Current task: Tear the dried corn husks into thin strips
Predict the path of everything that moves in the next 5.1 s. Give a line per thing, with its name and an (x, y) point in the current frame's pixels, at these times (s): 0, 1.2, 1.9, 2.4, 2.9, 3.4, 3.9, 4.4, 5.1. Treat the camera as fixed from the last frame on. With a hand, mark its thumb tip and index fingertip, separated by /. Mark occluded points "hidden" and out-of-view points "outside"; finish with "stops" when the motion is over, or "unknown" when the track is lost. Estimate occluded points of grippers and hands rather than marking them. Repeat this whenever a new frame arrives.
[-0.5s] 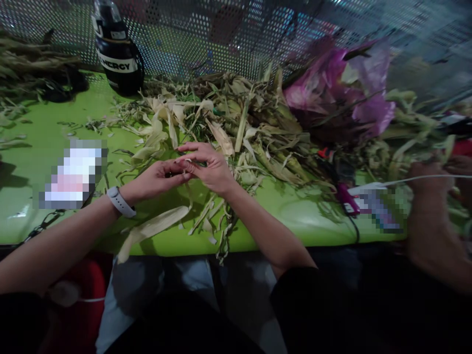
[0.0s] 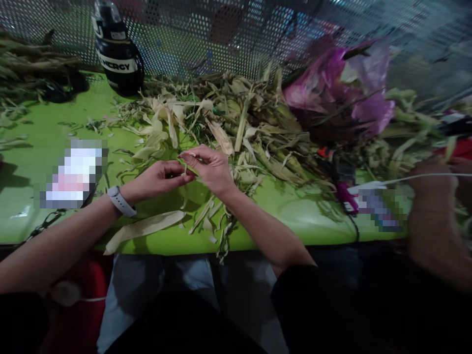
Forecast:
small bunch of pale corn husk strips: (184, 167) (178, 152) (171, 143) (176, 152) (179, 155) (175, 149) (181, 161) (182, 160) (180, 155)
left hand: (193, 182)/(192, 185) (179, 153)/(179, 157) (171, 144)/(165, 144) (174, 155)/(168, 145) (174, 162)/(176, 155) (178, 152)/(170, 147) (186, 170)/(183, 169) (179, 165)/(182, 161) (182, 159)/(178, 154)
right hand: (182, 157)/(181, 160) (211, 134)/(207, 135) (184, 152)/(187, 164) (181, 158)/(183, 162) (183, 156)/(187, 159) (179, 161)/(182, 165) (181, 162)/(185, 162) (182, 158)/(186, 161) (184, 153)/(186, 154)

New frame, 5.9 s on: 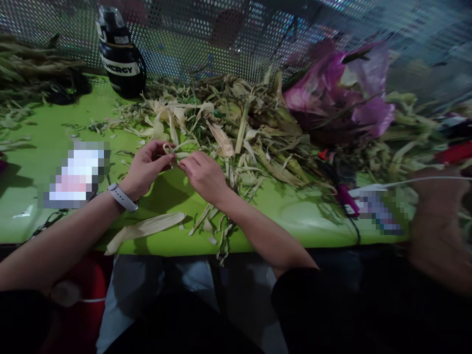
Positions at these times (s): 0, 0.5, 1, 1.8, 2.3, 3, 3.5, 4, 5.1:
small bunch of pale corn husk strips: (176, 155) (181, 155) (183, 154) (183, 159) (180, 157) (182, 161) (182, 158) (186, 160) (188, 177)
left hand: (179, 156)/(172, 149) (181, 164)/(184, 160) (182, 159)/(177, 158) (184, 164)/(183, 163) (186, 165)/(181, 158) (185, 172)/(179, 166) (182, 168)/(179, 159) (185, 174)/(183, 165) (186, 182)/(188, 186)
right hand: (181, 164)/(181, 167) (187, 156)/(187, 158) (190, 150)/(194, 146) (197, 146)/(193, 148) (181, 161)/(191, 151) (185, 153)/(198, 151) (186, 159)/(193, 149) (188, 156)/(193, 150) (183, 156)/(192, 162)

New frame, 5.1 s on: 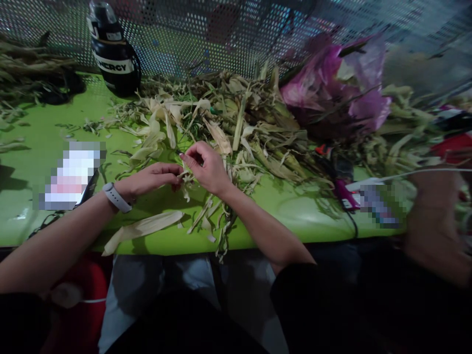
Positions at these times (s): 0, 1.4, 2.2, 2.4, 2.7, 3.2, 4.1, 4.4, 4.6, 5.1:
small bunch of pale corn husk strips: (184, 176) (179, 157) (174, 151) (173, 152) (171, 153) (174, 150) (180, 164) (176, 169) (180, 168) (184, 175)
left hand: (182, 181)/(185, 185) (181, 159)/(174, 166) (176, 154)/(169, 157) (174, 154)/(169, 155) (174, 153)/(168, 150) (176, 156)/(179, 151) (183, 170)/(181, 163) (186, 184)/(187, 150) (187, 176)/(184, 157) (188, 172)/(185, 180)
right hand: (179, 154)/(188, 161) (192, 143)/(196, 160) (184, 151)/(190, 167) (186, 148)/(191, 165) (172, 161)/(174, 169) (170, 169)/(175, 176) (186, 159)/(188, 165) (172, 171)/(177, 168) (179, 159)/(181, 164) (179, 159)/(179, 159)

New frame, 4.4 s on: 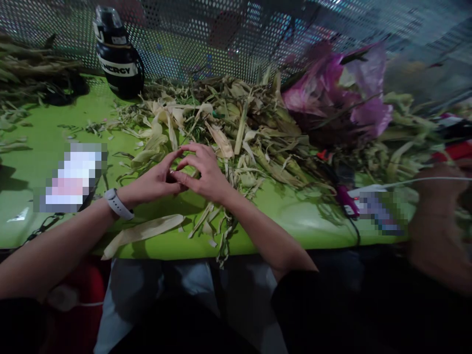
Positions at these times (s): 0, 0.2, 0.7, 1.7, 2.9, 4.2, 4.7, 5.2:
small bunch of pale corn husk strips: (178, 172) (182, 171) (186, 178) (188, 169) (179, 163) (174, 153) (179, 164) (185, 170)
left hand: (188, 188)/(189, 153) (189, 180)/(187, 161) (191, 175)/(187, 183) (189, 168)/(186, 178) (185, 164)/(178, 171) (178, 159)/(180, 152) (179, 168)/(182, 160) (188, 176)/(187, 169)
right hand: (174, 174)/(179, 171) (181, 163)/(183, 167) (182, 162)/(182, 162) (187, 151)/(190, 160) (185, 153)/(193, 164) (173, 183)/(179, 188) (181, 162)/(187, 165) (184, 158)/(189, 165)

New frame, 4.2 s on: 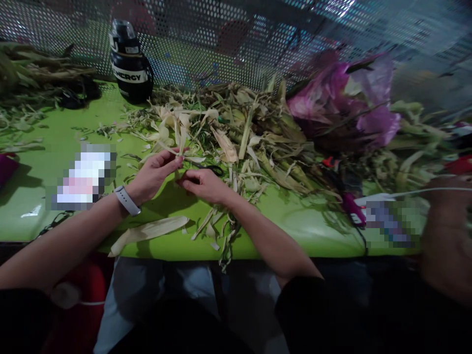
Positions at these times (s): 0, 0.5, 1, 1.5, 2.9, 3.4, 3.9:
small bunch of pale corn husk strips: (181, 155) (186, 166) (191, 173) (195, 168) (189, 166) (192, 164) (189, 173)
left hand: (185, 162)/(187, 155) (185, 171)/(188, 162) (194, 178)/(193, 171) (194, 173)/(195, 168) (186, 162)/(184, 156) (187, 164)/(185, 160) (194, 177)/(190, 179)
right hand: (179, 185)/(184, 190) (188, 164)/(193, 167) (191, 160)/(195, 168) (197, 154)/(201, 165) (198, 160)/(195, 165) (193, 156)/(196, 163) (189, 161)/(190, 166)

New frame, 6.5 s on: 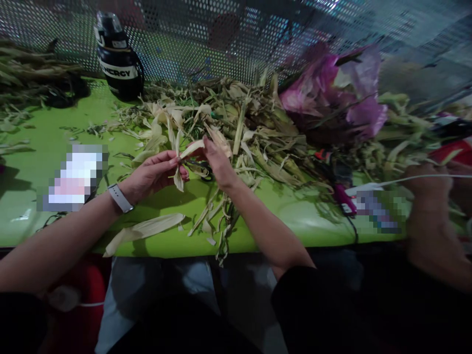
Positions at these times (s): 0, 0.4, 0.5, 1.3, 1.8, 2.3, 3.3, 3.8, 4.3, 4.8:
small bunch of pale corn husk strips: (179, 159) (170, 150) (170, 150) (161, 144) (173, 154) (178, 158) (173, 158) (179, 158) stops
left hand: (179, 162)/(179, 161) (168, 154)/(169, 152) (168, 154)/(170, 151) (164, 147)/(156, 142) (174, 158)/(167, 148) (176, 166)/(176, 156) (177, 159)/(173, 156) (183, 163)/(182, 157) (182, 170)/(180, 155) (182, 168)/(180, 156)
right hand: (200, 140)/(191, 153) (186, 156)/(188, 162) (190, 153)/(190, 158) (176, 159)/(178, 159) (180, 162)/(179, 163) (185, 158)/(184, 159) (180, 165)/(180, 166) (182, 164)/(180, 164) (182, 161)/(185, 162) (182, 159)/(184, 161)

